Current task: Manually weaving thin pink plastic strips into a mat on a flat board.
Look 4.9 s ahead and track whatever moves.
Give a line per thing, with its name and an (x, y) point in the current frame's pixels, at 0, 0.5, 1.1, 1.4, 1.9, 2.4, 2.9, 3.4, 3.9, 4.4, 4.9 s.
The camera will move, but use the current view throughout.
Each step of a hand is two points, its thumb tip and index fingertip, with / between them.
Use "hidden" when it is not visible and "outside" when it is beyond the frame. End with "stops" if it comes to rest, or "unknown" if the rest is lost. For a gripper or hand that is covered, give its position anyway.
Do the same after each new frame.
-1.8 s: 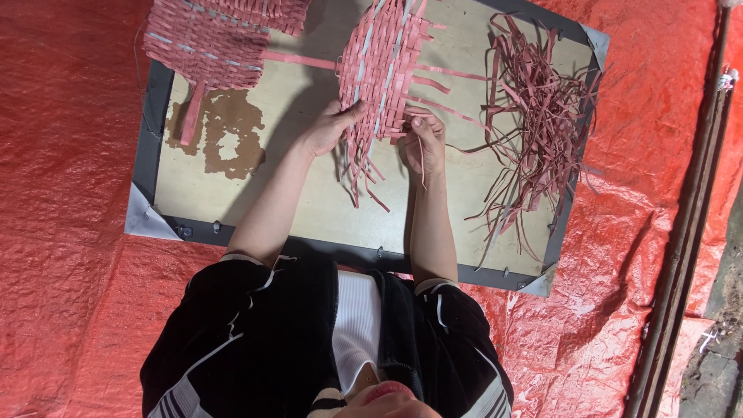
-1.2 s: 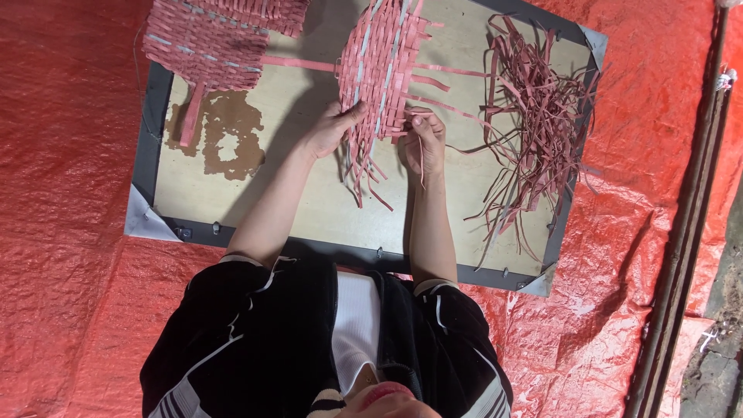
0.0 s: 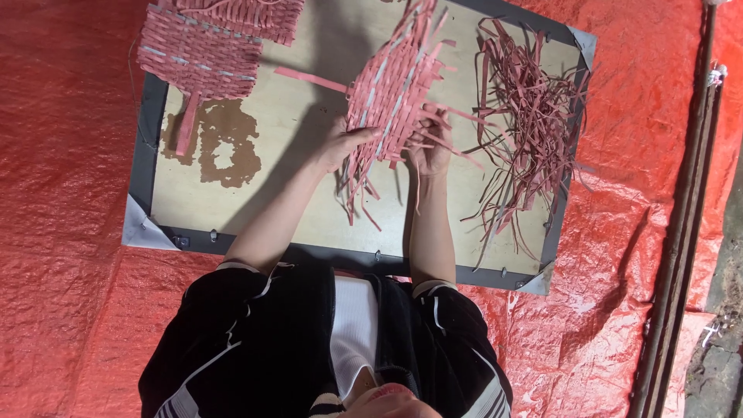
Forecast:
partly woven pink mat with loose strip ends: (391, 95) (394, 99) (387, 101) (386, 103) (362, 83) (354, 76) (355, 75) (357, 78) (366, 88) stops
left hand: (380, 135)/(375, 130) (389, 137)/(381, 130) (386, 129)/(371, 134) (382, 130)/(370, 137) (366, 105)/(356, 113) (367, 98)/(354, 117) (365, 114)/(360, 103) (365, 118)/(355, 103) (378, 125)/(362, 111) (372, 131)/(368, 119) (379, 126)/(364, 113)
right hand: (449, 117)/(429, 108) (425, 122)/(429, 116) (410, 121)/(416, 126) (405, 124)/(416, 129) (430, 110)/(413, 101) (399, 128)/(397, 116) (405, 117)/(400, 108) (408, 124)/(404, 107) (413, 125)/(403, 121) (394, 125)/(393, 125) (400, 125)/(395, 130)

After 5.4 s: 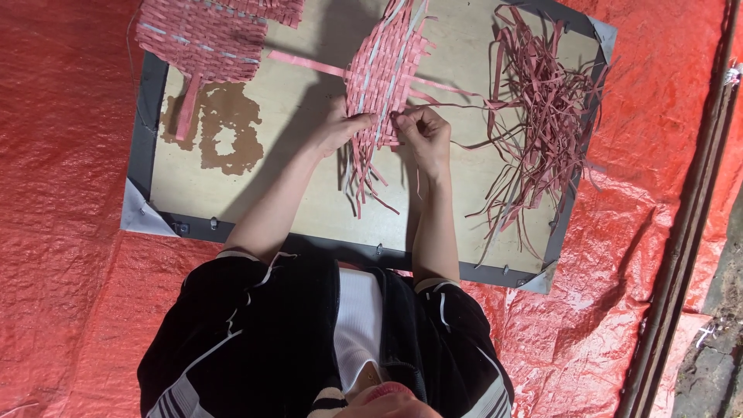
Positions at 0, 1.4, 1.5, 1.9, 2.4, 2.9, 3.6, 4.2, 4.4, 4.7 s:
left hand: (387, 119)/(373, 118) (379, 121)/(367, 116) (382, 122)/(373, 117) (379, 120)/(372, 112) (380, 119)/(372, 111) (380, 119)/(373, 112) (368, 118)/(362, 117) stops
right hand: (394, 115)/(402, 128) (384, 122)/(393, 129) (383, 121)/(394, 128) (377, 122)/(389, 122) (386, 118)/(389, 118) (390, 120)/(391, 122) stops

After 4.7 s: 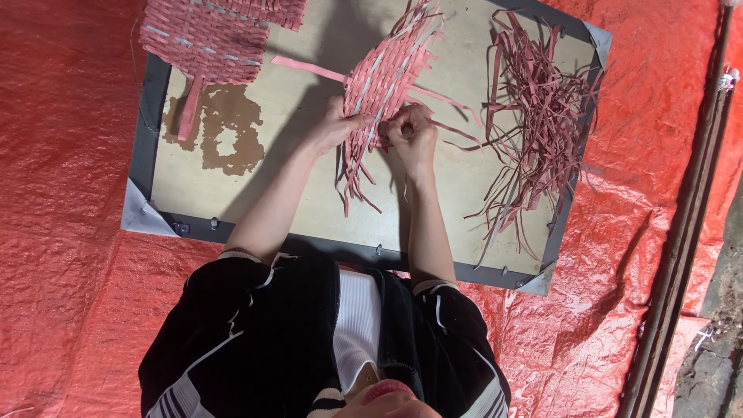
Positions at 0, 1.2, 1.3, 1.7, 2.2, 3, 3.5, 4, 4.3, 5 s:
partly woven pink mat with loose strip ends: (381, 85) (380, 85) (380, 84) (379, 84) (382, 86) (383, 91) (382, 88) (384, 93) (384, 95) (386, 100)

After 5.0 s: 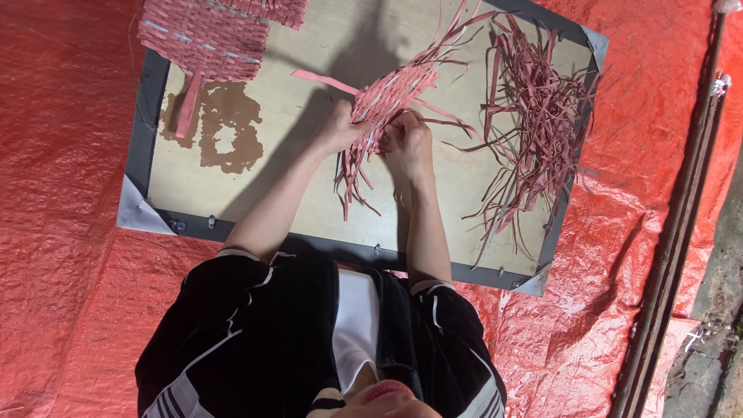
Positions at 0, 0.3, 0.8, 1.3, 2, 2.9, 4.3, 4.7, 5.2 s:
partly woven pink mat with loose strip ends: (385, 99) (385, 99) (385, 100) (382, 88) (380, 86) stops
left hand: (361, 129)/(364, 126) (364, 130)/(367, 126) (361, 132)/(362, 123) (365, 123)/(363, 115) (376, 121)/(371, 114) (367, 120)/(367, 114) stops

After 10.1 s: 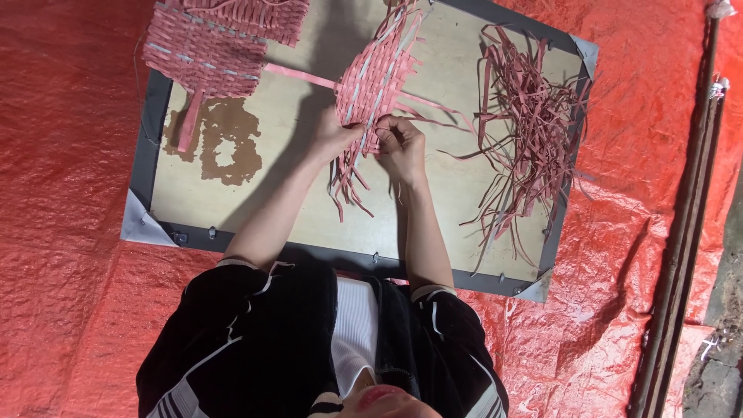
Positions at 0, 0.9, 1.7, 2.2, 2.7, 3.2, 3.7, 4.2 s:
left hand: (362, 129)/(362, 119) (359, 122)/(367, 117) (357, 116)/(364, 118) (362, 111)/(366, 111) (367, 108)/(370, 104) (367, 111)/(368, 110) (361, 105)/(365, 106) (358, 101)/(369, 106)
right hand: (374, 132)/(374, 129) (383, 132)/(381, 125) (384, 130)/(384, 124) (390, 128)/(390, 122) (385, 128)/(386, 116) (384, 121)/(387, 113) (384, 119)/(389, 111) (390, 116)/(387, 111)

